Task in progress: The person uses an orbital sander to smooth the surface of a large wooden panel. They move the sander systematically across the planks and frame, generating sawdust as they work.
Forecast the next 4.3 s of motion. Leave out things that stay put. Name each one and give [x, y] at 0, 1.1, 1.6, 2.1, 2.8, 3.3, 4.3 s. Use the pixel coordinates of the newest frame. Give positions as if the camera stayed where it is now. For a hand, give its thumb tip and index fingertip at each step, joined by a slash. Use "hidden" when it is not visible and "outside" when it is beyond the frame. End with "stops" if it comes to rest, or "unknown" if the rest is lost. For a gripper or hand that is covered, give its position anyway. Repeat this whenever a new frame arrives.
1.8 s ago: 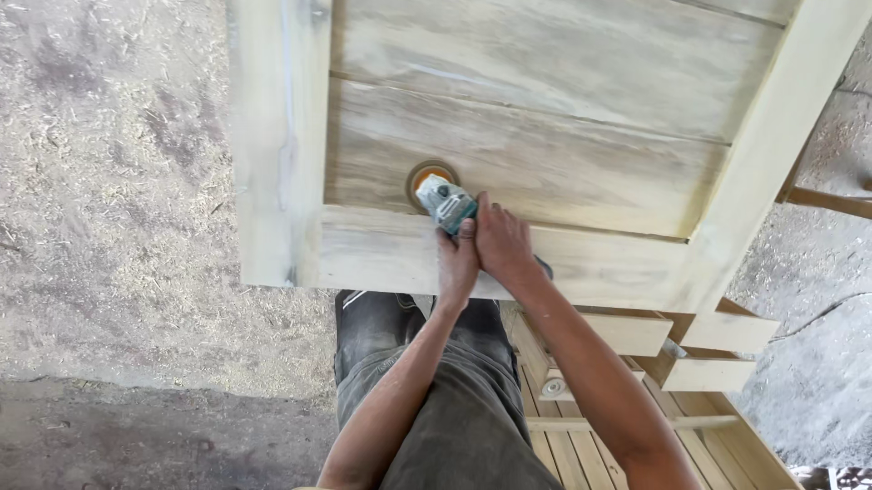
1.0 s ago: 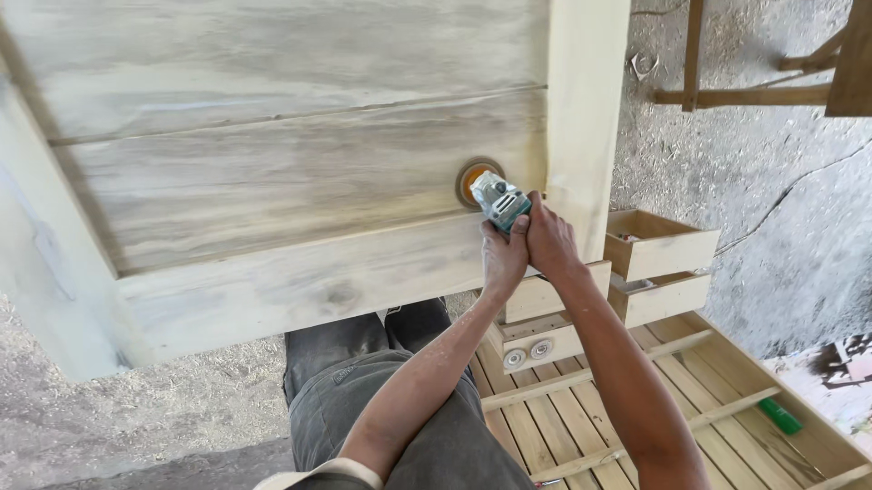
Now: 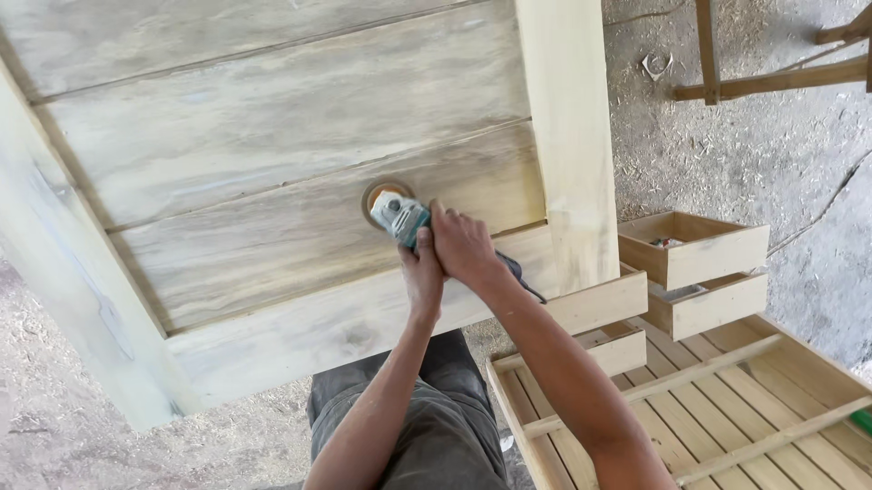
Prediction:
teal corded disc sander: [413, 227] [231, 256] [427, 164] [427, 131] [187, 261] [138, 163] [206, 182]
left hand: [427, 229]/[423, 229] [229, 256]/[246, 246] [438, 166]/[421, 173] [428, 130]/[413, 143] [190, 262]/[214, 245] [123, 161]/[162, 155] [204, 181]/[221, 174]
right hand: [438, 227]/[444, 216] [250, 250]/[259, 235] [442, 172]/[451, 157] [426, 156]/[442, 130] [199, 268]/[168, 241] [150, 162]/[127, 141] [224, 194]/[212, 165]

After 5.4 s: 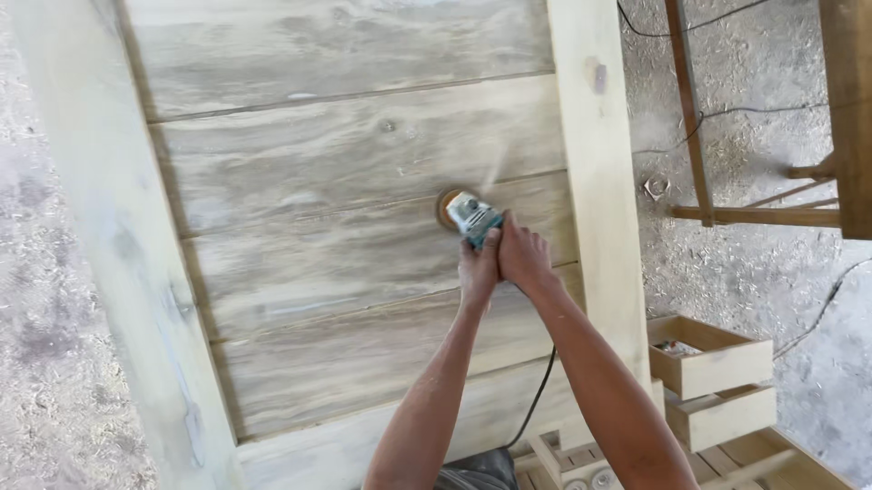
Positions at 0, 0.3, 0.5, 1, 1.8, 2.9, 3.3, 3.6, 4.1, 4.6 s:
teal corded disc sander: [484, 229] [510, 232] [413, 272] [374, 284] [560, 206] [468, 291] [543, 274] [538, 226] [484, 320] [532, 302]
left hand: [496, 229]/[478, 230] [514, 236]/[488, 243] [416, 276]/[404, 273] [379, 282]/[370, 278] [569, 210]/[539, 216] [478, 294]/[458, 287] [555, 275]/[525, 276] [549, 229]/[521, 236] [496, 325]/[478, 320] [542, 310]/[516, 304]
right hand: [499, 234]/[506, 221] [499, 248]/[521, 239] [421, 282]/[435, 263] [388, 295]/[398, 273] [559, 220]/[572, 219] [474, 301]/[487, 295] [535, 290]/[560, 281] [539, 242]/[551, 241] [496, 328]/[506, 323] [526, 320]/[547, 305]

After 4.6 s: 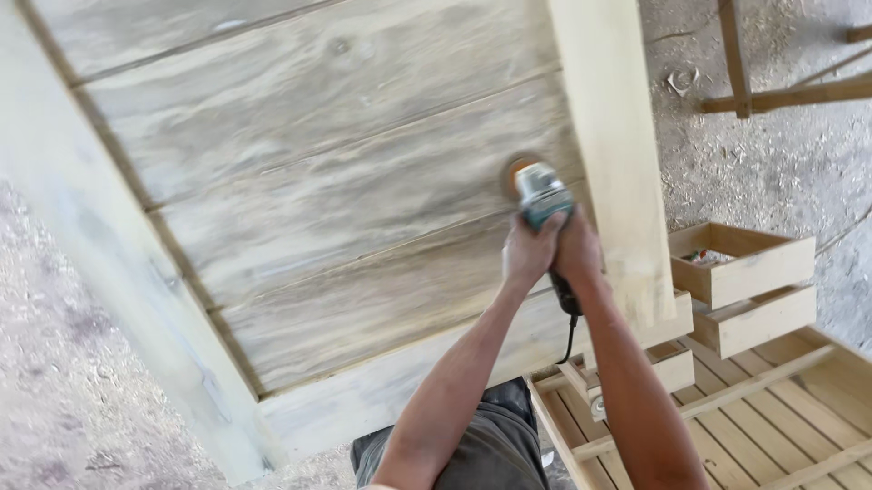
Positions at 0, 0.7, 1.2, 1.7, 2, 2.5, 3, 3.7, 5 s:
teal corded disc sander: [548, 210] [352, 286] [519, 235] [560, 187] [377, 259] [347, 271] [411, 220] [289, 248] [549, 228]
left hand: [558, 215]/[532, 215] [356, 288]/[352, 275] [531, 240]/[508, 242] [570, 195]/[541, 202] [377, 265]/[371, 260] [347, 273]/[341, 264] [408, 226]/[404, 228] [289, 258]/[299, 260] [562, 231]/[539, 232]
right hand: [543, 229]/[564, 211] [366, 286]/[371, 260] [517, 248]/[536, 230] [548, 208]/[564, 188] [386, 269]/[398, 249] [361, 272]/[363, 248] [395, 238]/[411, 210] [288, 270]/[302, 242] [555, 236]/[569, 221]

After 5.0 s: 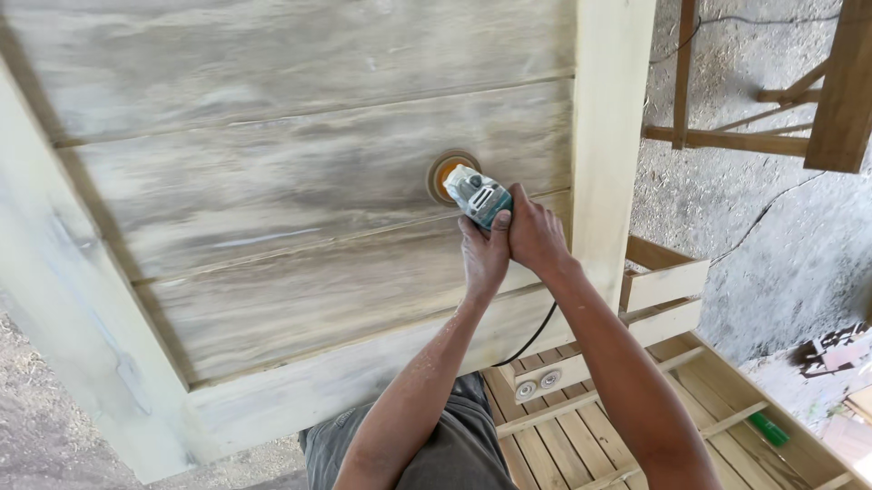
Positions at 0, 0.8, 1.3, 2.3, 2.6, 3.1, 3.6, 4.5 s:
teal corded disc sander: [492, 208] [259, 246] [440, 194] [263, 209] [358, 176] [524, 153] [549, 160] [361, 171]
left hand: [505, 212]/[481, 212] [262, 251]/[268, 237] [451, 195]/[427, 192] [269, 220]/[275, 217] [367, 177]/[352, 170] [544, 153]/[503, 162] [564, 163]/[519, 166] [371, 171]/[355, 166]
right hand: [496, 217]/[512, 204] [287, 261]/[296, 246] [456, 201]/[465, 188] [292, 216]/[302, 206] [379, 184]/[390, 162] [528, 173]/[545, 156] [537, 177]/[554, 159] [381, 175]/[389, 161]

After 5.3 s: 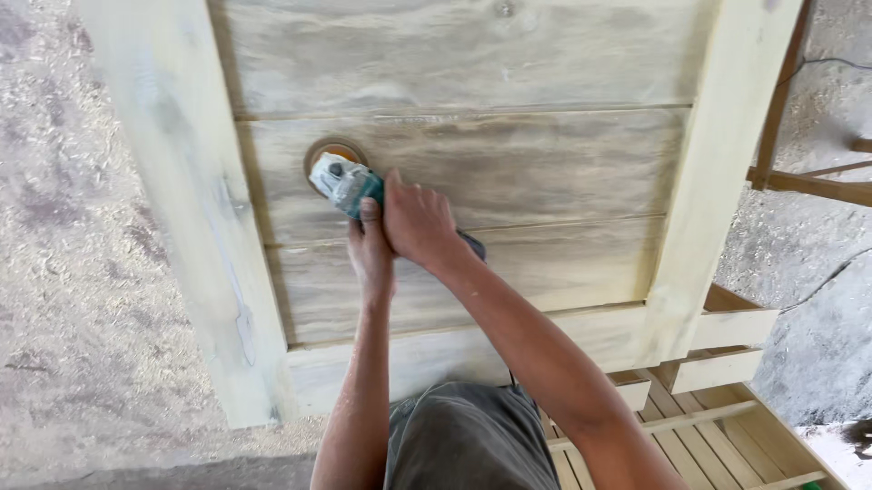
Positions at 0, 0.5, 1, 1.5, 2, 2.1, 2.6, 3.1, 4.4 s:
teal corded disc sander: [362, 195] [631, 198] [678, 218] [360, 188] [551, 256] [590, 259] [678, 211] [363, 218] [489, 184]
left hand: [366, 204]/[374, 196] [654, 206]/[609, 206] [706, 227]/[653, 215] [362, 203]/[364, 197] [566, 265]/[534, 245] [608, 266]/[569, 249] [702, 220]/[643, 215] [367, 224]/[363, 211] [355, 225]/[338, 191]
right hand: [391, 202]/[400, 192] [638, 218]/[654, 204] [662, 232]/[683, 218] [381, 204]/[393, 193] [558, 264]/[575, 253] [592, 270]/[613, 259] [663, 228]/[686, 219] [385, 222]/[397, 211] [462, 206]/[490, 185]

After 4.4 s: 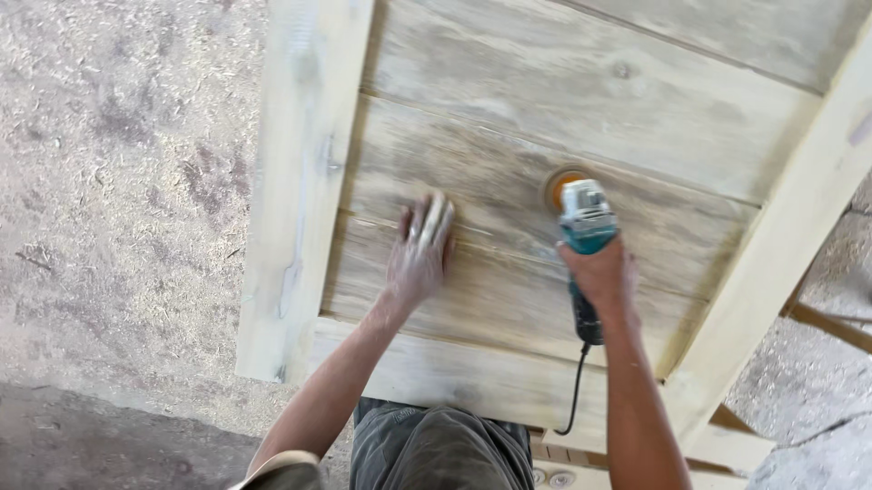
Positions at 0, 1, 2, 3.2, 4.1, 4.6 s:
teal corded disc sander: [590, 235] [616, 300] [554, 270] [631, 260] [790, 440] [831, 312]
left hand: [451, 238]/[446, 203] [442, 209]/[427, 175] [426, 182]/[403, 149] [474, 195]/[448, 163] [466, 259]/[460, 228] [335, 367]/[332, 353]
right hand: [559, 249]/[588, 236] [590, 315]/[630, 293] [533, 292]/[575, 264] [610, 279]/[652, 262] [766, 461]/[802, 427] [774, 325]/[841, 296]

